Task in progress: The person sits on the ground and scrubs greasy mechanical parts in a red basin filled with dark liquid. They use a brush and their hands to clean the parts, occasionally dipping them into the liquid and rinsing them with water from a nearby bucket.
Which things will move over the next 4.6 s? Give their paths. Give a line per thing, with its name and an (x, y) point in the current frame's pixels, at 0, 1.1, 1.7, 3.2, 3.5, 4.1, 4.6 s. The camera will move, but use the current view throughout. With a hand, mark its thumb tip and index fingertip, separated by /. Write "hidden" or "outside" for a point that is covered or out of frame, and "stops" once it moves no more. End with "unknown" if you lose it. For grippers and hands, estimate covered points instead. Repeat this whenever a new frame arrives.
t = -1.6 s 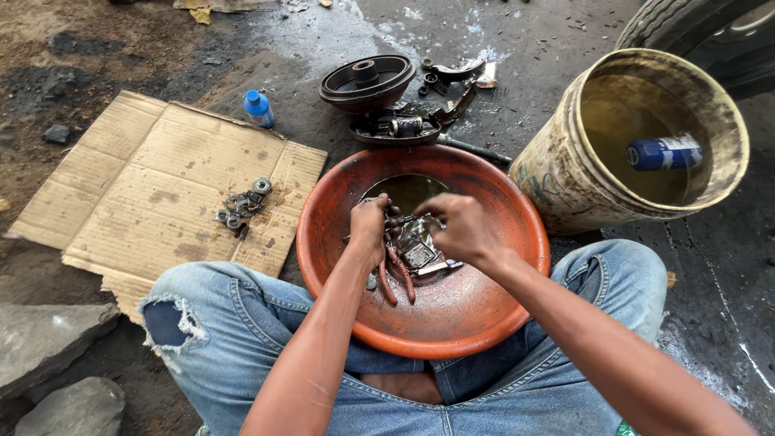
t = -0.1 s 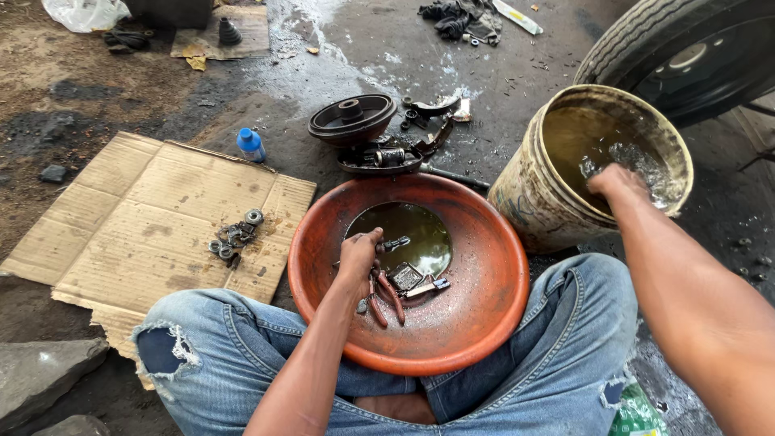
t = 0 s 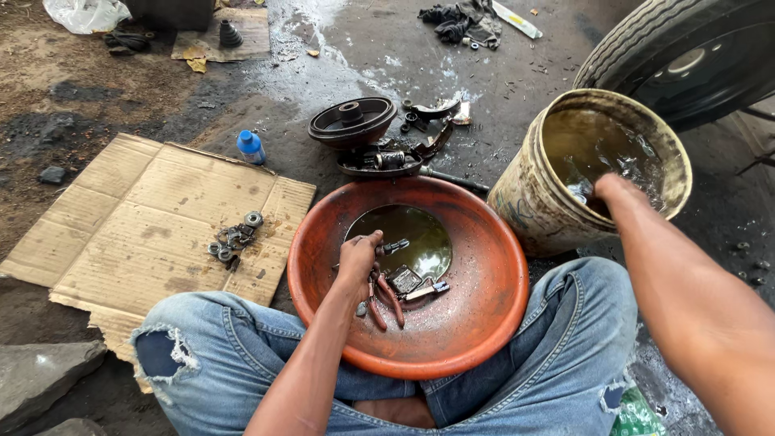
blue cut-off plastic bottle cup: hidden hidden hidden (408, 209) (403, 207) (439, 216) (440, 207)
left hand: (379, 233)/(379, 244) (388, 244)/(387, 256) (392, 243)/(390, 257) (386, 247)/(396, 248) (393, 241)/(403, 251) (381, 244)/(378, 236) (376, 226)/(374, 215)
right hand: (584, 192)/(599, 190) (552, 190)/(562, 194) (550, 172)/(559, 178) (396, 186)/(413, 170) (390, 184)/(408, 173) (433, 191)/(431, 197) (433, 187)/(426, 184)

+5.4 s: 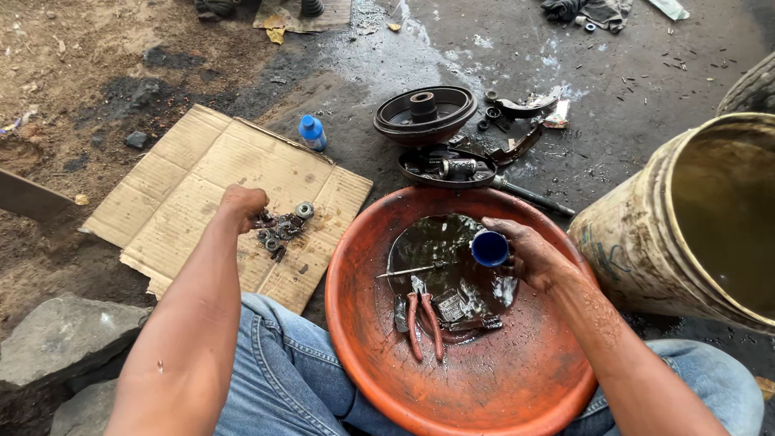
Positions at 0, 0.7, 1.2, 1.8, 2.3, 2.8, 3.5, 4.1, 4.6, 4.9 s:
blue cut-off plastic bottle cup: (490, 249) (493, 244) (565, 182) (546, 208) (553, 224) stops
flat metal brake lever: (475, 325) (475, 325) (475, 325) (475, 325) (455, 327) (447, 282) (409, 258) (416, 258) (421, 258) (424, 259)
small dark square scrubbing pad: (452, 306) (452, 306) (452, 306) (452, 306) (452, 306) (452, 306) (449, 290) (446, 276) (437, 260) (439, 253)
left hand: (262, 199)/(261, 200) (331, 188)/(324, 183) (420, 283)/(417, 275) (418, 289)/(414, 279) (413, 284)/(407, 276) (399, 250)/(417, 268) (405, 249)/(415, 259) (399, 242)/(417, 262) (419, 251)/(456, 264) (413, 244)/(454, 258)
right hand: (490, 220)/(482, 224) (511, 208)/(497, 214) (544, 189)/(576, 174) (542, 215)/(564, 187) (478, 333)/(474, 319) (449, 289)/(457, 284) (485, 295)/(481, 275) (456, 284)/(460, 271) (444, 267)/(453, 249) (442, 264)/(449, 258)

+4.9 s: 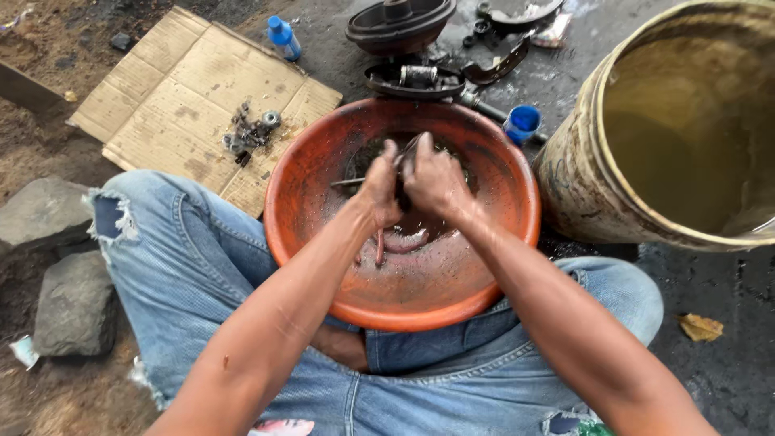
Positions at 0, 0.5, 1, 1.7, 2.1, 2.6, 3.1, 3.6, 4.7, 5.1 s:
flat metal brake lever: (402, 162) (395, 177) (388, 193) hidden hidden (390, 179) (387, 182) (385, 185) (386, 188) (382, 179)
small dark square scrubbing pad: (412, 151) (400, 171) (465, 147) (391, 196) (394, 189) (392, 193) (392, 193) (447, 157) (392, 177) (377, 206)
left hand: (386, 141)/(428, 160) (382, 138)/(410, 169) (376, 138)/(424, 171) (389, 159)/(412, 174) (395, 165)/(419, 182) (389, 159)/(413, 180) (397, 165)/(420, 187) (391, 155)/(421, 171) (392, 164)/(403, 178) (391, 162)/(392, 175)
right hand: (410, 158)/(419, 156) (401, 180)/(414, 168) (463, 155)/(481, 141) (396, 204)/(401, 194) (397, 212)/(402, 195) (387, 221)/(395, 200) (397, 218)/(396, 194) (446, 169)/(457, 156) (391, 199)/(391, 188) (382, 208)/(380, 192)

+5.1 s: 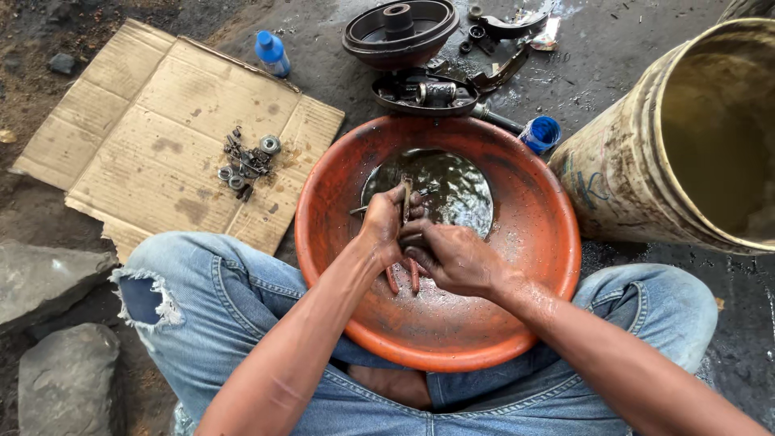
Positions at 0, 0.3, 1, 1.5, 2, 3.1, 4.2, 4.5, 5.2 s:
flat metal brake lever: (406, 207) (392, 206) (414, 218) (401, 208) (412, 223) (416, 206) (414, 223) (413, 225) (410, 216)
small dark square scrubbing pad: (414, 241) (462, 184) (432, 192) (417, 217) (430, 196) (447, 177) (430, 196) (429, 200) (479, 192)
left hand: (405, 184)/(411, 199) (376, 167)/(392, 190) (408, 181)/(435, 189) (397, 179)/(421, 182) (407, 187)/(432, 198) (413, 174)/(438, 187) (414, 195)/(428, 196) (414, 195)/(424, 199) (409, 191)/(433, 186)
right hand: (413, 239)/(408, 222) (458, 191)/(468, 180) (423, 194)/(428, 195) (409, 218)/(414, 210) (419, 197)/(426, 197) (440, 175)/(450, 168) (426, 210)/(424, 197) (427, 216)/(419, 202) (481, 196)/(490, 178)

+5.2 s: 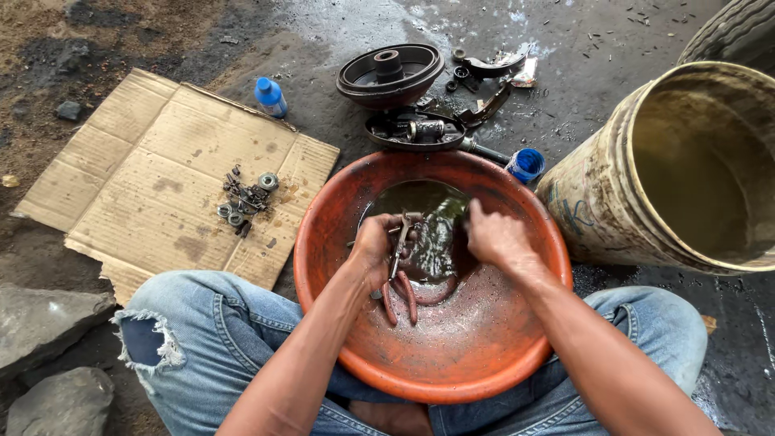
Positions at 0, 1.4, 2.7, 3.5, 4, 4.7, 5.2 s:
flat metal brake lever: (398, 246) (412, 250) (415, 248) (406, 240) (404, 241) (405, 220) (407, 220)
small dark square scrubbing pad: (464, 219) (461, 201) (439, 227) (464, 225) (424, 219) (411, 246) (423, 233)
left hand: (396, 222)/(419, 216) (417, 232)/(432, 223) (424, 230)/(433, 224) (408, 220)/(422, 213) (405, 217)/(418, 221) (403, 215)/(416, 209) (399, 204)/(417, 203)
right hand: (466, 224)/(474, 205) (463, 205)/(471, 198) (433, 225)/(438, 221) (472, 234)/(478, 219) (422, 220)/(426, 212) (414, 245)/(412, 233) (420, 236)/(429, 218)

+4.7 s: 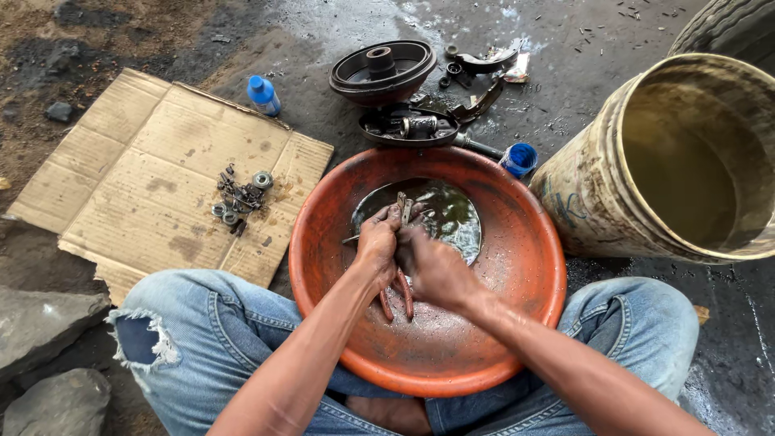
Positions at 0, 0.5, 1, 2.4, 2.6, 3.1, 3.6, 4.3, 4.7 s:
flat metal brake lever: (402, 218) (403, 218) (406, 226) (399, 224) (396, 218) (394, 216) (397, 222) (409, 235) (403, 234)
small dark square scrubbing pad: (408, 243) (420, 231) (422, 230) (413, 236) (412, 239) (438, 231) (424, 230) stops
left hand: (400, 213)/(413, 207) (396, 202)/(413, 201) (397, 202)/(411, 199) (394, 210)/(410, 211) (390, 209)/(412, 211) (386, 200)/(401, 198) (393, 208)/(404, 214) (403, 219)/(418, 224) (400, 218)/(416, 221)
right hand: (410, 243)/(409, 231) (417, 233)/(425, 216) (418, 236)/(423, 222) (411, 241)/(416, 233) (413, 243)/(413, 232) (443, 242)/(449, 233) (420, 238)/(424, 224) (411, 241)/(403, 230) (422, 226)/(420, 205)

